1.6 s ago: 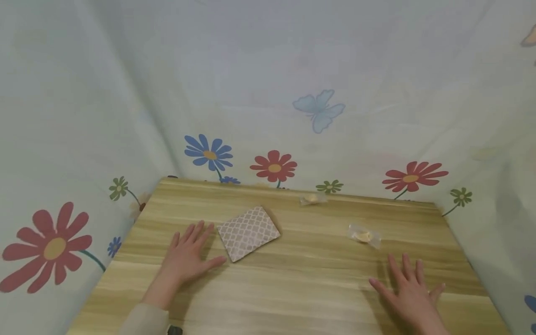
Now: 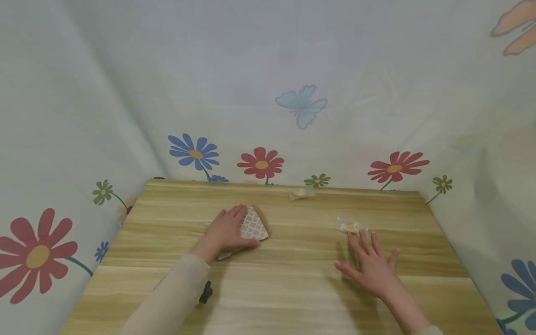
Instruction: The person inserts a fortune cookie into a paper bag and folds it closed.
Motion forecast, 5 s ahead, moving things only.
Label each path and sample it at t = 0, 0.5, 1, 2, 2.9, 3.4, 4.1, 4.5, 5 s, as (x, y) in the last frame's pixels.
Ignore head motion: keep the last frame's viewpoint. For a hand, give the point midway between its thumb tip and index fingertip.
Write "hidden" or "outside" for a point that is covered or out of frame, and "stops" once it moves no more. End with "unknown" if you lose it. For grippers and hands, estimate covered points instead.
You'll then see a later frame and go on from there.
patterned paper bag: (240, 231) (239, 231) (240, 231) (240, 232) (245, 234) (247, 235) (250, 238) stops
left hand: (248, 222) (249, 228) (249, 227) (249, 230) (251, 233) (251, 234) (253, 236) stops

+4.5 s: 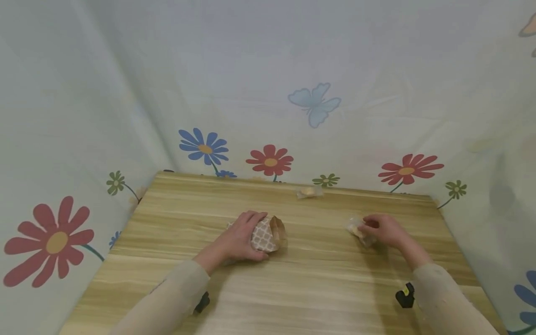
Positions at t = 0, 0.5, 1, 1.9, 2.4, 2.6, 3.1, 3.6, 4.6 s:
patterned paper bag: (259, 235) (259, 236) (258, 235) (264, 235) (270, 235) (272, 234) stops
wrapped fortune cookie: (359, 230) (356, 237) (353, 241) (337, 235) (321, 220) (312, 217) (301, 218) (297, 223) (295, 226)
left hand: (262, 233) (262, 233) (262, 233) (267, 233) (273, 233) (275, 232) stops
right hand: (353, 223) (352, 228) (348, 235) (333, 230) (317, 218) (310, 217) (298, 217) (296, 223) (294, 224)

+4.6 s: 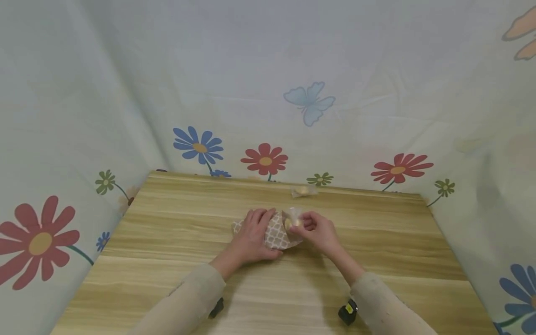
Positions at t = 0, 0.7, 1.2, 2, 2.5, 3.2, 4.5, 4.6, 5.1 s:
right hand: (289, 223) (287, 219) (284, 218) (302, 206) (308, 196) (301, 191) (297, 196) stops

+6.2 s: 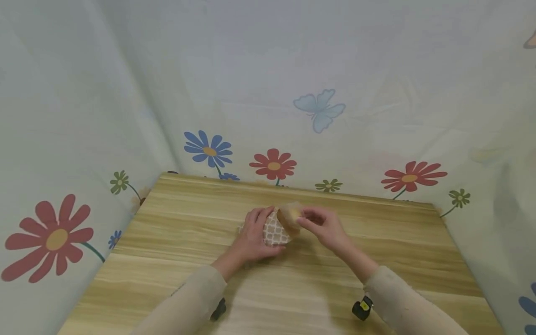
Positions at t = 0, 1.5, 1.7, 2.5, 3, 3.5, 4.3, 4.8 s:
patterned paper bag: (271, 230) (271, 231) (271, 231) (274, 232) (275, 231) (281, 231) (285, 236) (288, 242)
left hand: (274, 226) (274, 227) (275, 227) (278, 228) (277, 228) (280, 226) (277, 209) (280, 219)
right hand: (292, 215) (288, 226) (287, 224) (282, 223) (288, 217) (295, 223) (299, 213) (297, 213)

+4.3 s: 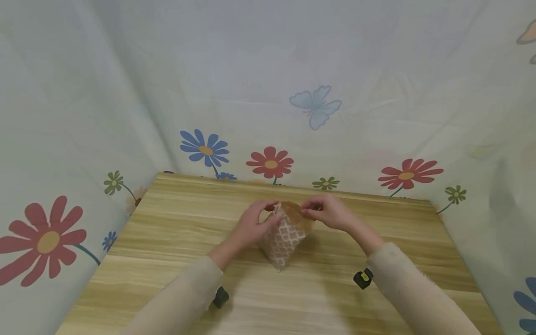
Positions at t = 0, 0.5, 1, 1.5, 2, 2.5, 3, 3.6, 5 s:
patterned paper bag: (283, 235) (286, 241) (286, 247) (283, 240) (283, 245) (286, 244) stops
left hand: (275, 208) (277, 218) (276, 220) (272, 216) (273, 219) (271, 218) (271, 220) (271, 220) (271, 213)
right hand: (296, 212) (294, 211) (294, 212) (301, 224) (298, 226) (300, 224) (300, 225) (301, 225) (304, 217)

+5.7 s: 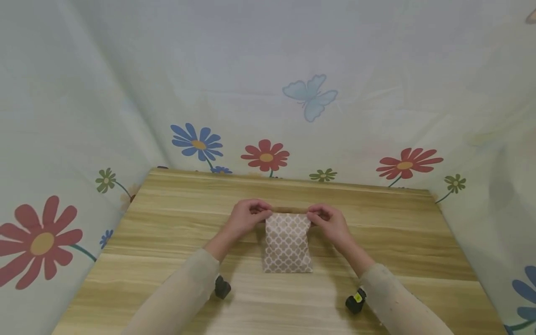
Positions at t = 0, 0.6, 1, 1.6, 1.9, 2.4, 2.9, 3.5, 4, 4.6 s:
patterned paper bag: (287, 241) (289, 243) (288, 244) (286, 248) stops
left hand: (266, 210) (267, 213) (267, 214) (266, 217) (266, 217) (265, 216) (266, 210) (273, 219) stops
right hand: (302, 212) (303, 213) (302, 209) (300, 214) (296, 218) (295, 224) (295, 223) (294, 222) (295, 223) (290, 221)

